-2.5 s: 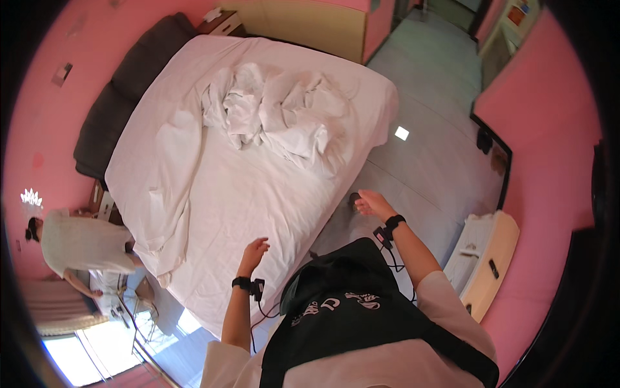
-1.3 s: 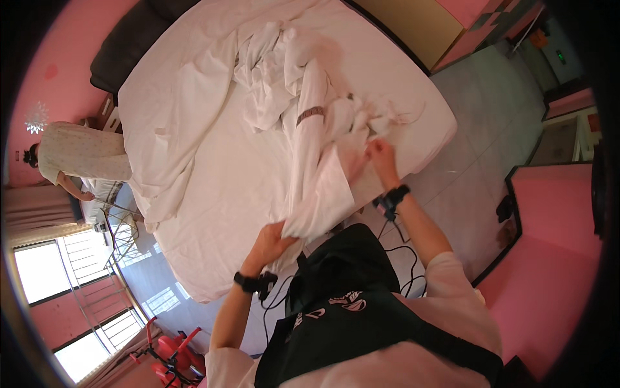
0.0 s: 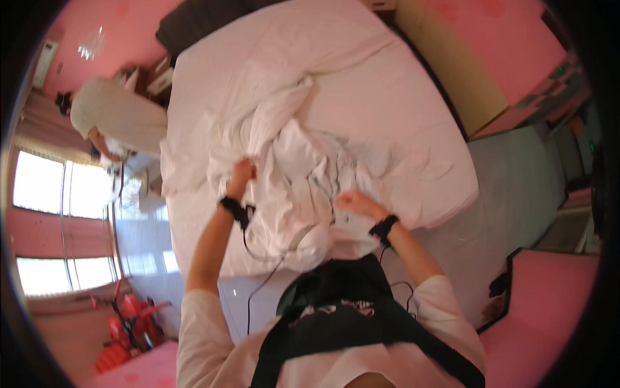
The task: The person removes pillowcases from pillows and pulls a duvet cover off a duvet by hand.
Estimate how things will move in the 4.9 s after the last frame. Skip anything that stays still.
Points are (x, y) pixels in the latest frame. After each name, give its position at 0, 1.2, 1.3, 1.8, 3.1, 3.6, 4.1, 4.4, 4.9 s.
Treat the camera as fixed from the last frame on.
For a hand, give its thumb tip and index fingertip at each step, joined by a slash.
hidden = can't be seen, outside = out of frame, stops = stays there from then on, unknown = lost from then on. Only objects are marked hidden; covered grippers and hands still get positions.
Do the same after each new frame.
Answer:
white duvet cover: (291, 184) (283, 191) (282, 194) (289, 193) (274, 148) (308, 173) (311, 164) (284, 174) (323, 211)
left hand: (261, 168)/(263, 166) (239, 313)/(244, 307) (238, 312)/(243, 305) (273, 281)/(274, 279) (96, 201)/(102, 199) (277, 256)/(279, 264) (272, 256)/(263, 246) (132, 310)/(126, 303) (270, 271)/(267, 271)
right hand: (337, 208)/(336, 207) (308, 176)/(302, 169) (297, 181)/(292, 173) (303, 266)/(291, 267) (428, 54)/(426, 53) (391, 208)/(391, 211) (377, 178)/(376, 187) (389, 162)/(385, 162) (431, 210)/(426, 215)

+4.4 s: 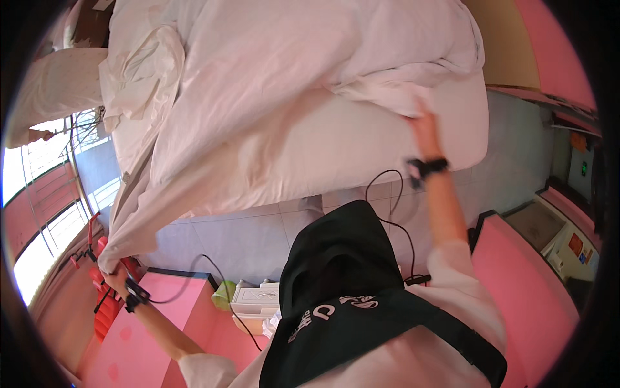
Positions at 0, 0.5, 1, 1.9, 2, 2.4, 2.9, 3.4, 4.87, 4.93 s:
white duvet cover: (276, 87) (320, 127) (313, 134) (309, 133) (310, 132) (311, 138) (317, 139) (312, 123) (334, 141) (340, 137)
left hand: (109, 261)/(102, 254) (249, 193)/(245, 189) (267, 192)/(271, 194) (277, 176)/(278, 176) (302, 170)/(296, 158) (275, 142)/(275, 150) (329, 272)/(335, 264) (260, 217)/(304, 206) (237, 208)/(256, 194) (261, 197)/(281, 187)
right hand: (420, 103)/(415, 98) (445, 171)/(437, 172) (503, 164)/(497, 160) (341, 153)/(340, 159) (341, 165)/(341, 170) (353, 213)/(354, 218) (384, 185)/(360, 176) (398, 259)/(384, 242) (469, 286)/(490, 273) (470, 296)/(488, 282)

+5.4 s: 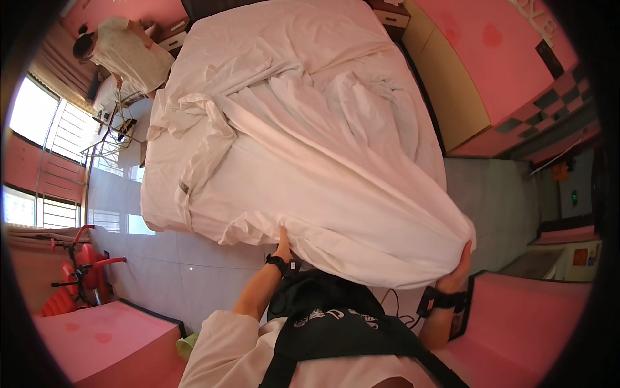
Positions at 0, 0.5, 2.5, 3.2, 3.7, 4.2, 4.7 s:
white duvet cover: (325, 179) (297, 172) (284, 128) (271, 149) (265, 139) (261, 143) (246, 133)
blue patterned duvet: hidden hidden (290, 152) (290, 152) (292, 155) (270, 157) (246, 151)
left hand: (284, 223)/(299, 231) (185, 174)/(162, 160) (220, 173)/(218, 169) (267, 217)/(268, 226) (264, 209)/(269, 214) (258, 207)/(257, 216) (253, 202)/(245, 191)
right hand: (469, 249)/(453, 236) (421, 222)/(405, 212) (338, 158)/(338, 156) (402, 218)/(403, 220) (288, 216)/(289, 213) (282, 211)/(283, 206) (258, 186)/(262, 180)

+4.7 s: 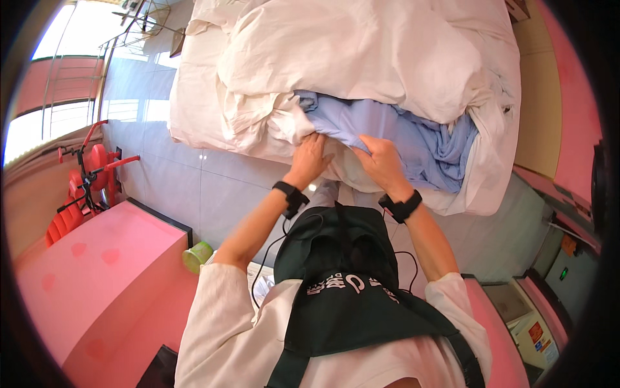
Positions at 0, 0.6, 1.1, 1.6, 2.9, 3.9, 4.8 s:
white duvet cover: (344, 63) (341, 59) (332, 51) (331, 49) (341, 42) (310, 64) (284, 76)
blue patterned duvet: (387, 136) (424, 152) (442, 144) (421, 134) (400, 145) (453, 155) (402, 126)
left hand: (331, 153)/(323, 136) (228, 128)/(236, 131) (342, 131)/(331, 132) (342, 101)/(349, 93) (346, 126)/(349, 89) (282, 119)/(289, 95) (326, 81)/(332, 69)
right hand: (357, 153)/(364, 147) (554, 220)/(547, 210) (574, 233)/(571, 211) (531, 164)/(526, 155) (455, 165)/(467, 153) (564, 257)/(571, 244) (467, 147)/(499, 117)

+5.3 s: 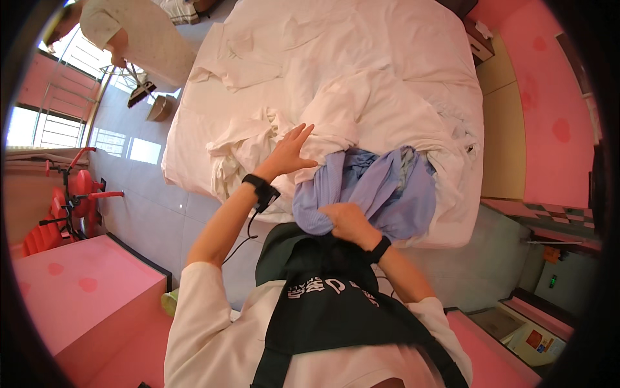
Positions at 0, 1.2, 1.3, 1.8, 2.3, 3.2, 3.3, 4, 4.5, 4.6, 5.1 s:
white duvet cover: (325, 126) (350, 124) (349, 120) (317, 98) (308, 122) (325, 150) (326, 151) (334, 158) (320, 146) (316, 145) (324, 140)
blue patterned duvet: (368, 194) (367, 179) (380, 181) (378, 178) (394, 193) (409, 191) (408, 191) (417, 183) (443, 254) (447, 246) (399, 202)
left hand: (313, 163)/(312, 125) (309, 167)/(306, 163) (280, 116)/(278, 115) (265, 49)/(267, 46) (267, 175)/(283, 150) (301, 152)/(307, 160) (299, 148)/(305, 158) (251, 81)/(251, 89) (129, 39)/(126, 39) (131, 42)/(127, 39) (322, 179)/(329, 148)
right hand: (333, 221)/(323, 210) (366, 209)/(376, 195) (435, 221)/(446, 214) (433, 215)/(452, 210) (322, 161)/(329, 154) (346, 194)/(351, 187) (347, 195)/(352, 188) (378, 206)/(381, 199) (487, 300)/(484, 298) (484, 286)/(477, 282) (463, 236)/(467, 224)

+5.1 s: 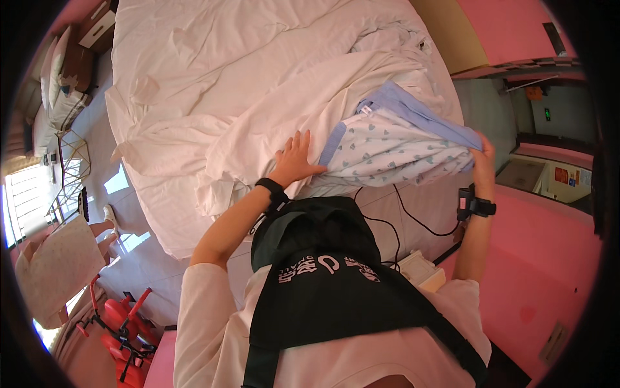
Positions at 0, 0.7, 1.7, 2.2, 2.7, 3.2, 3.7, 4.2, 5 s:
white duvet cover: (291, 126) (337, 96) (370, 97) (365, 73) (408, 76) (401, 80) (404, 72) (416, 76) (388, 70)
blue patterned duvet: (397, 144) (385, 134) (424, 137) (401, 142) (407, 146) (428, 152) (438, 148) (422, 145) (412, 140)
left hand: (314, 164)/(300, 131) (264, 144)/(265, 128) (320, 121)/(326, 111) (183, 72)/(180, 67) (280, 82)/(276, 65) (328, 138)/(328, 115) (332, 127)/(323, 113) (360, 108)/(347, 97) (298, 96)/(299, 75)
right hand: (472, 147)/(470, 133) (303, 147)/(296, 121) (385, 142)/(385, 136) (410, 118)/(408, 107) (429, 129)/(429, 118) (417, 143)/(412, 129) (447, 145)/(443, 131) (417, 127)/(433, 103) (399, 124)/(397, 117)

